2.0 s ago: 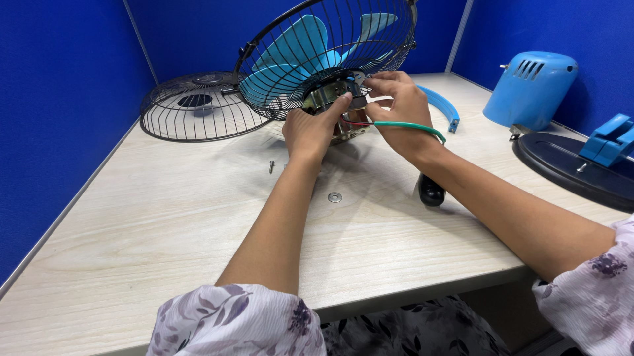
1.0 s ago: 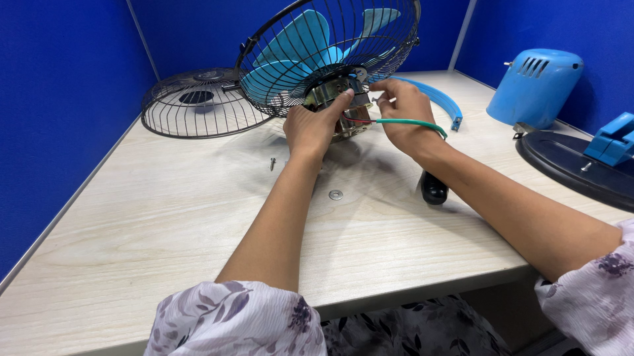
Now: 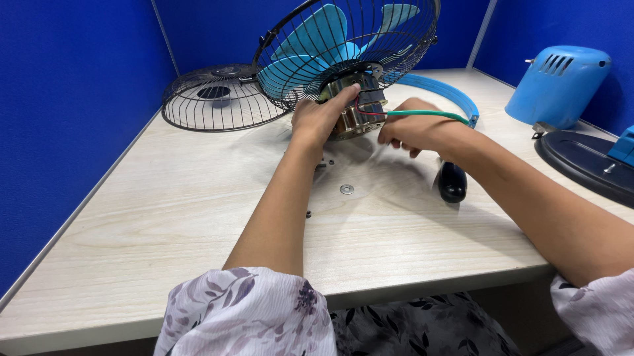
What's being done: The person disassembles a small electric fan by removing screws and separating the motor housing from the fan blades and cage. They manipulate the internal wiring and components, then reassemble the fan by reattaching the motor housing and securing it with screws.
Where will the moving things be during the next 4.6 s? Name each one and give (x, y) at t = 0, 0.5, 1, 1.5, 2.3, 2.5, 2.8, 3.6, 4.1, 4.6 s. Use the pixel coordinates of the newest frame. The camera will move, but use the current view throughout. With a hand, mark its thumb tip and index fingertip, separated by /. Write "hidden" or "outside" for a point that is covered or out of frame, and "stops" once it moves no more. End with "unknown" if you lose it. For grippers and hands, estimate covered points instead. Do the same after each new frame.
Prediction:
flat metal washer: (347, 189) (347, 189) (347, 189) (347, 189) (333, 189) stops
thick silver bolt: hidden (347, 164) (326, 183) (318, 180) stops
left hand: (358, 90)/(344, 111) (348, 94)/(340, 103) (350, 94)/(332, 106) (280, 102)/(284, 118) (296, 149)/(283, 149) (320, 152)/(297, 132) (310, 142)/(307, 129) (259, 138)/(256, 131) (283, 117)/(283, 116) (305, 114)/(302, 111)
right hand: (382, 138)/(385, 145) (352, 167)/(341, 165) (331, 189)/(321, 185) (334, 175)/(323, 170) (333, 192)/(333, 185) (341, 168)/(339, 167) (342, 171)/(340, 168) (343, 172)/(342, 169) (401, 108)/(378, 112) (450, 153)/(464, 148)

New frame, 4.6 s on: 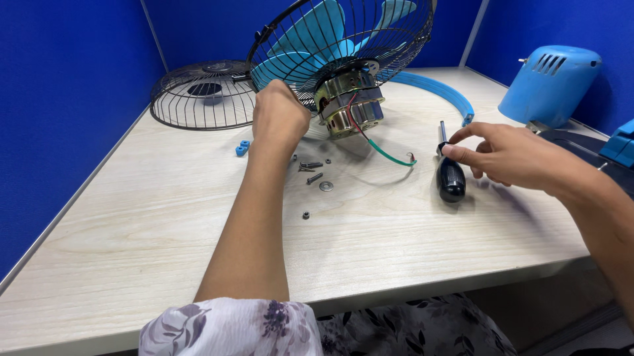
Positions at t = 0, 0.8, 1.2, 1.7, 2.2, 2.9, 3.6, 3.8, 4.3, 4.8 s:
fan head with blue blades, rear cage and motor: (343, 61) (341, 61) (339, 61) (385, 43) (382, 46) (340, 57) (337, 53) stops
black-handled screwdriver: (449, 170) (448, 174) (438, 178) (467, 168) (469, 166) (436, 166) (432, 162) (431, 161) (435, 161) (444, 157)
left hand: (298, 112)/(295, 108) (363, 117)/(353, 126) (355, 97)/(355, 120) (410, 96)/(407, 102) (405, 89)/(399, 104) (359, 103)/(354, 122) (354, 94)/(353, 118) (353, 94)/(352, 117) (352, 95)/(354, 117) (349, 107)/(357, 119)
right hand: (444, 151)/(458, 146) (441, 154)/(439, 161) (439, 153)/(436, 162) (479, 148)/(474, 162) (477, 150)/(471, 159) (432, 152)/(434, 162) (431, 149)/(433, 160) (431, 147)/(432, 158) (429, 149)/(439, 163) (443, 150)/(440, 151)

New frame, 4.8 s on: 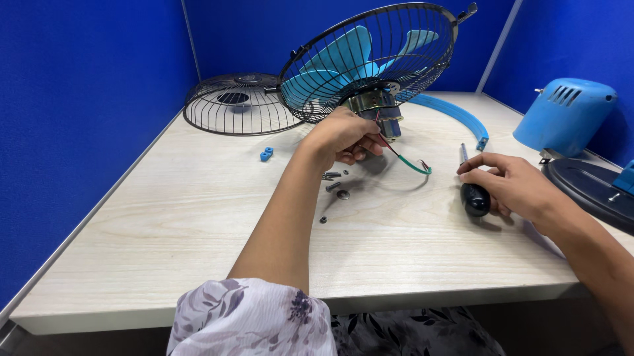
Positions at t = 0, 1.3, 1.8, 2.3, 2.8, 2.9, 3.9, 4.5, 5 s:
black-handled screwdriver: (472, 187) (476, 183) (477, 184) (487, 173) (503, 141) (498, 143) (436, 150) (424, 151) (423, 153)
left hand: (377, 131)/(383, 142) (377, 131)/(376, 142) (380, 133)/(372, 143) (382, 140)/(372, 146) (351, 110)/(343, 129) (351, 108)/(339, 131) (373, 116)/(346, 125) (382, 117)/(364, 126) (382, 119)/(372, 129)
right hand: (464, 177)/(461, 178) (473, 171)/(466, 170) (474, 173)/(465, 169) (489, 164)/(462, 158) (482, 134)/(474, 130) (478, 120)/(469, 131) (417, 118)/(404, 130) (410, 118)/(401, 134) (412, 120)/(402, 133)

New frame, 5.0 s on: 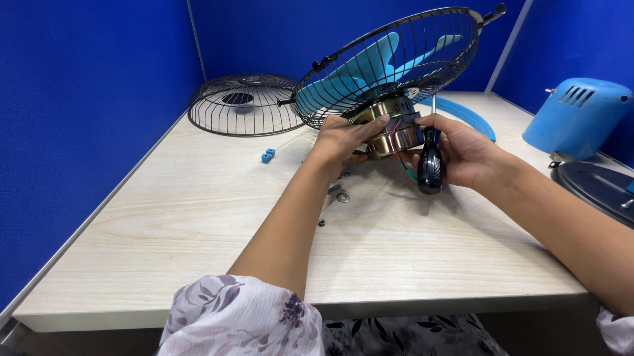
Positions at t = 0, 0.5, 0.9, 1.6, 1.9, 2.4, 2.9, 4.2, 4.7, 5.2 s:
left hand: (390, 120)/(379, 130) (392, 122)/(379, 133) (393, 124)/(379, 134) (390, 126)/(374, 142) (390, 125)/(375, 143) (393, 124)/(374, 146) (393, 126)/(378, 141) (392, 117)/(379, 137) (309, 135)/(305, 143) (261, 154)/(266, 143)

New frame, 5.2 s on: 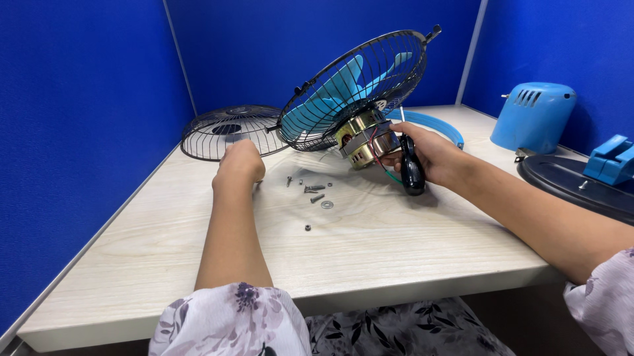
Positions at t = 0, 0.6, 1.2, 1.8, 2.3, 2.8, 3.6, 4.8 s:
fan head with blue blades, rear cage and motor: (356, 103) (357, 100) (364, 107) (377, 116) (383, 118) (387, 115) stops
black-handled screwdriver: (409, 159) (410, 158) (416, 158) (425, 164) (429, 163) (433, 163) (433, 164) (483, 139)
left hand: (250, 171)/(254, 161) (268, 167)/(266, 158) (284, 113)/(309, 129) (302, 107)/(313, 117) (316, 102)/(321, 117) (292, 123)/(297, 129) (288, 165)/(289, 160) (316, 124)/(328, 139)
right hand: (393, 125)/(385, 142) (395, 123)/(386, 142) (402, 129)/(396, 143) (405, 136)/(398, 142) (406, 136)/(403, 136) (410, 137)/(405, 145) (410, 139)/(405, 146) (469, 95)/(465, 110)

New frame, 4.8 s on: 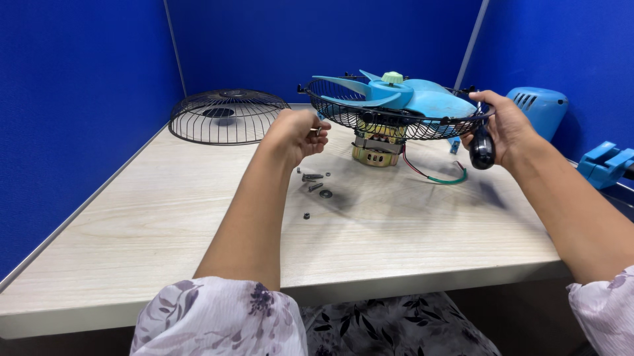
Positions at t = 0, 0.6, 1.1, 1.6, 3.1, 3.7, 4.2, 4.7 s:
fan head with blue blades, rear cage and motor: (388, 113) (379, 113) (375, 102) (377, 105) (381, 100) (370, 104) stops
black-handled screwdriver: (481, 136) (477, 133) (466, 157) (469, 164) (450, 148) (440, 146) stops
left hand: (316, 113)/(328, 129) (340, 93)/(331, 117) (339, 102)/(337, 110) (347, 103)/(344, 107) (294, 123)/(300, 122) (285, 142)/(291, 137) (286, 157)/(287, 146) (287, 161)/(288, 149)
right hand: (471, 91)/(465, 107) (463, 103)/(460, 113) (439, 140)/(445, 144) (438, 150)/(449, 157) (412, 133)/(429, 142) (402, 138)/(418, 147) stops

